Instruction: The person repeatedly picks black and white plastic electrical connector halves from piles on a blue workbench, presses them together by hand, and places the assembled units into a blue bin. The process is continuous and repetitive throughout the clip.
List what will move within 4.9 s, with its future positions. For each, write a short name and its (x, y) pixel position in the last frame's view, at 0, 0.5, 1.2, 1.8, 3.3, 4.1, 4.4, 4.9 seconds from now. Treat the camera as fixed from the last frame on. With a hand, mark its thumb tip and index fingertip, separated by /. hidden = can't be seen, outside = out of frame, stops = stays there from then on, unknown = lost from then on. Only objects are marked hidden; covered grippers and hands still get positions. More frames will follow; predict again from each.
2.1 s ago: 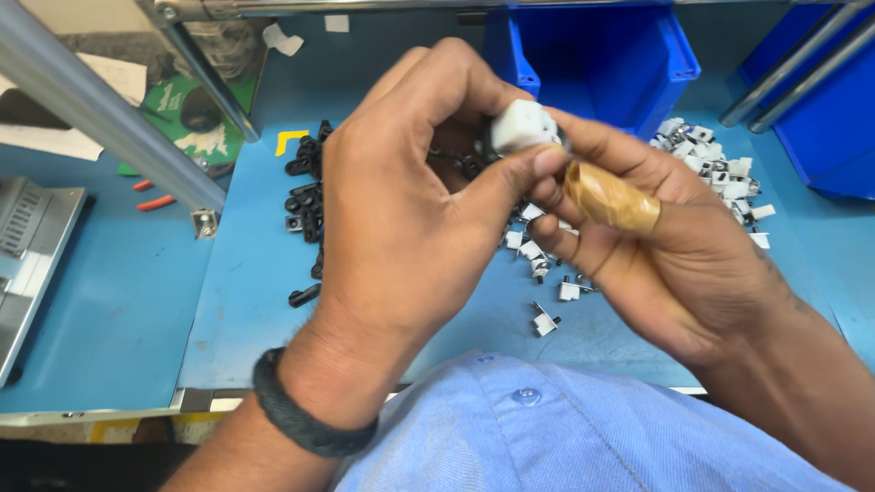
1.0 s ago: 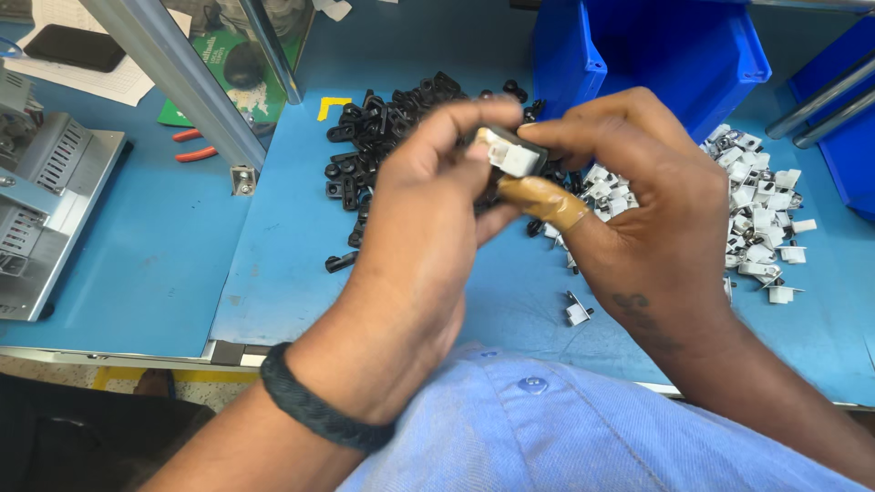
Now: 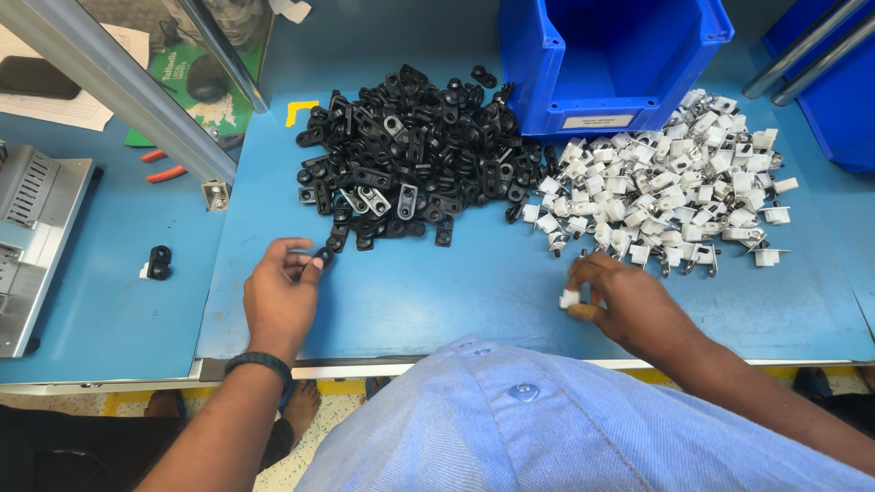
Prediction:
black oval connector cover: (323, 256) (462, 260) (565, 174) (566, 139) (135, 160) (316, 98) (247, 57) (242, 70)
white plastic connector half: (570, 298) (537, 248) (599, 163) (580, 151) (189, 141) (340, 173) (275, 114) (265, 96)
left hand: (319, 266)/(310, 249) (465, 262)/(471, 238) (567, 213)/(574, 157) (576, 203)/(581, 109) (42, 164)/outside (195, 80)/(232, 85) (112, 24)/(155, 30) (109, 35)/outside
right hand: (577, 315)/(573, 291) (540, 267)/(535, 246) (624, 173)/(603, 163) (608, 180)/(601, 139) (134, 156)/(147, 147) (292, 113)/(307, 121) (264, 89)/(253, 81) (168, 118)/(136, 21)

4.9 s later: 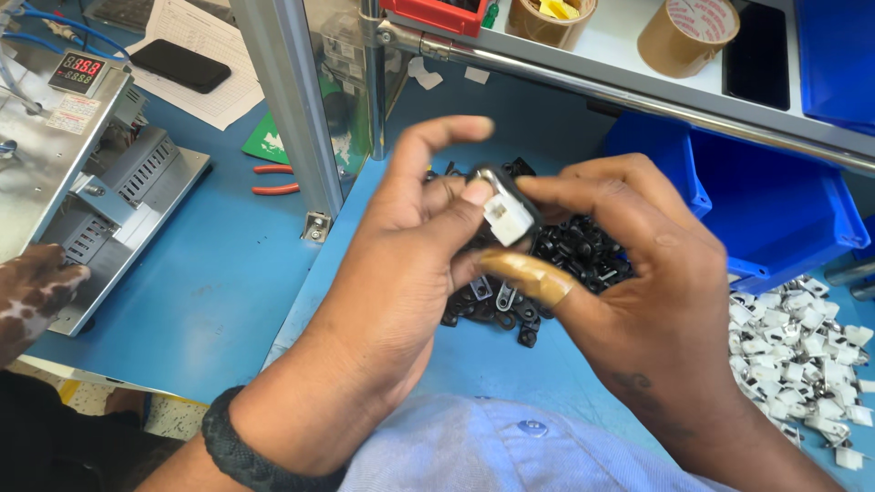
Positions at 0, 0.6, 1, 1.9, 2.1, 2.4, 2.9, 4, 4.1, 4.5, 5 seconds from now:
black oval connector cover: (505, 195) (501, 259) (463, 275) (220, 270) stops
white plastic connector half: (506, 217) (485, 246) (451, 260) (233, 272) stops
black oval connector cover: hidden hidden hidden hidden hidden hidden hidden (693, 375) (716, 364) (822, 324) (802, 306)
white plastic connector half: hidden hidden hidden hidden hidden (660, 347) (676, 374) (739, 379) (742, 352) (864, 312) (824, 322)
left hand: (486, 179)/(494, 135) (427, 236)/(452, 223) (376, 255)/(399, 236) (365, 296)/(366, 284) (482, 314)/(478, 280) (556, 302)/(560, 275) (637, 364)/(657, 357) (718, 354)/(708, 337) (740, 368)/(728, 336) (853, 368)/(837, 299) (808, 357)/(794, 274)
right hand: (508, 263)/(530, 184) (459, 283)/(457, 221) (393, 304)/(389, 234) (555, 434)/(562, 398) (607, 425)/(608, 397) (645, 362)/(667, 340) (669, 386)/(676, 365) (749, 396)/(759, 357) (755, 379)/(743, 339) outside/(865, 310) (873, 346)/(854, 301)

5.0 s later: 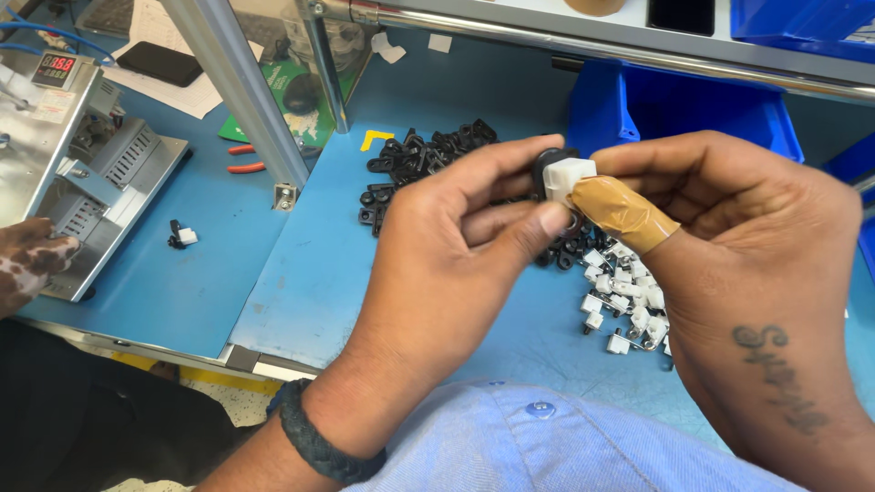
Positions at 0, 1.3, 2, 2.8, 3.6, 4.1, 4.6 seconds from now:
black oval connector cover: (550, 167) (401, 187) (444, 189) (227, 132) (211, 224) (252, 227) (252, 227)
white plastic connector half: (569, 179) (465, 183) (483, 248) (325, 166) (264, 211) (240, 229) (240, 229)
black oval connector cover: hidden hidden hidden hidden hidden (415, 261) (525, 251)
white plastic connector half: hidden hidden hidden hidden hidden (599, 346) (570, 244)
left hand: (557, 213)/(555, 143) (480, 202)/(458, 156) (472, 209)/(484, 183) (280, 143)/(297, 118) (230, 242)/(222, 229) (421, 273)/(422, 254) (536, 275)/(535, 236)
right hand: (593, 190)/(593, 156) (521, 223)/(500, 193) (521, 219)/(511, 192) (337, 168)/(338, 144) (548, 309)/(555, 301) (597, 357)/(596, 332) (570, 268)/(569, 233)

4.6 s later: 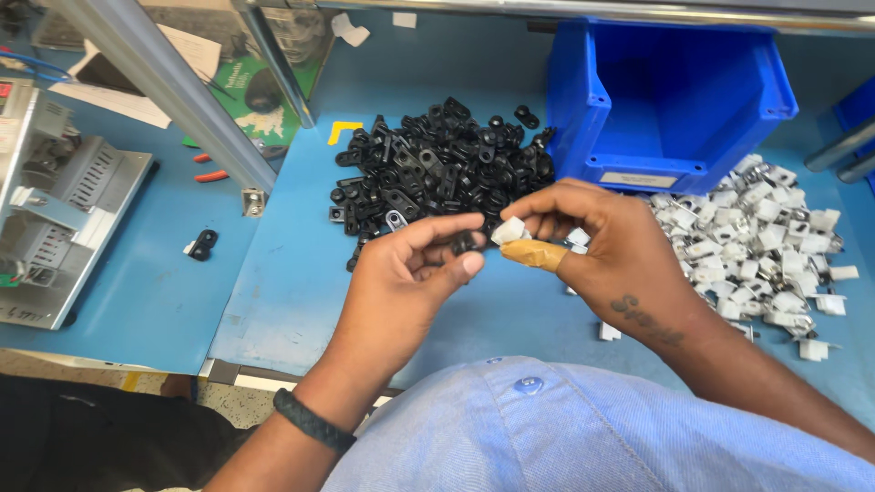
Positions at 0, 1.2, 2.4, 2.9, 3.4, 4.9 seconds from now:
black oval connector cover: (465, 243) (500, 159) (511, 140) (489, 178) (536, 183) (363, 313)
white plastic connector half: (510, 232) (531, 161) (537, 149) (522, 172) (545, 252) (371, 303)
left hand: (478, 269)/(476, 226) (463, 227)/(458, 134) (467, 185)/(458, 127) (483, 193)/(459, 146) (472, 223)/(441, 198) (328, 303)/(341, 300)
right hand: (512, 258)/(509, 220) (519, 186)/(512, 158) (520, 194)/(509, 160) (541, 221)/(506, 175) (511, 180)/(490, 147) (443, 361)/(437, 327)

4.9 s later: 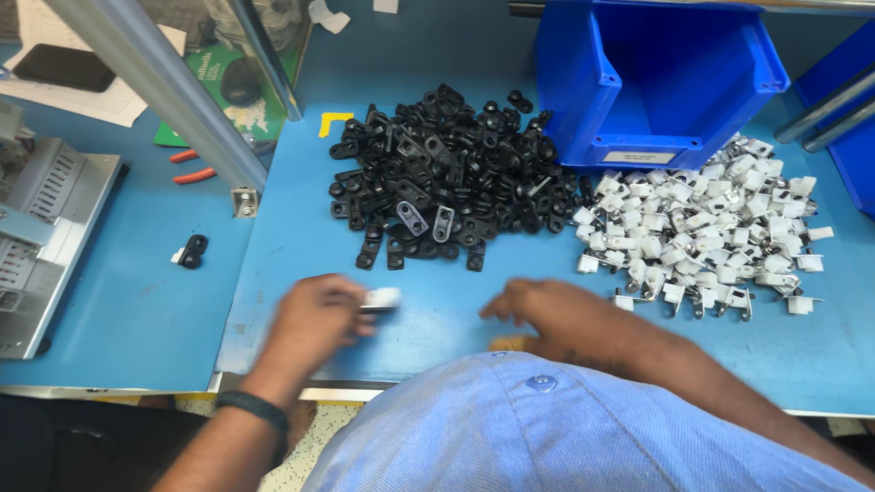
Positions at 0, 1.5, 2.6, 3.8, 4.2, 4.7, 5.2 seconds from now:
black oval connector cover: (375, 307) (187, 209) stops
white plastic connector half: (383, 297) (173, 205) stops
black oval connector cover: hidden (582, 248) outside (42, 76) (48, 41) (431, 103) (707, 127)
white plastic connector half: hidden (634, 235) outside outside outside (455, 69) (786, 101)
left hand: (358, 298)/(370, 295) (570, 240)/(565, 224) (219, 78)/outside (103, 97)/(104, 22) (140, 84)/(127, 53) (510, 111)/(467, 89) (746, 143)/(713, 125)
right hand: (497, 345)/(481, 312) (600, 250)/(596, 220) (232, 12)/outside (225, 87)/(231, 72) (258, 99)/(271, 70) (566, 152)/(505, 127) (754, 164)/(683, 143)

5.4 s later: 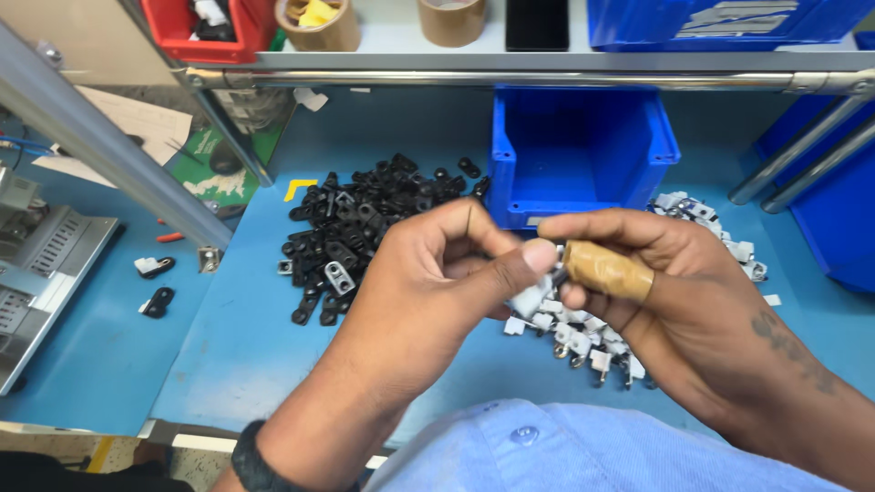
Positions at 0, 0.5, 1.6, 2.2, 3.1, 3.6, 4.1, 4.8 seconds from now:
black oval connector cover: (451, 248) (584, 268) (262, 332) (167, 301) stops
white plastic connector half: (530, 294) (585, 332) (257, 320) (164, 306) stops
black oval connector cover: hidden hidden hidden (289, 302) (286, 318) (427, 330) (515, 315) (637, 287)
white plastic connector half: hidden hidden hidden (482, 335) (494, 354) (441, 329) (558, 323) (658, 307)
left hand: (543, 254)/(519, 265) (577, 274)/(587, 262) (246, 323)/(259, 328) (285, 312)/(285, 299) (285, 323)/(289, 312) (428, 317)/(436, 303) (505, 332)/(525, 307) (636, 340)/(663, 262)
right hand: (592, 253)/(557, 231) (586, 281)/(589, 274) (339, 377)/(358, 355) (478, 363)/(478, 330) (481, 372)/(484, 353) (442, 348)/(437, 324) (566, 342)/(559, 320) (678, 346)/(682, 315)

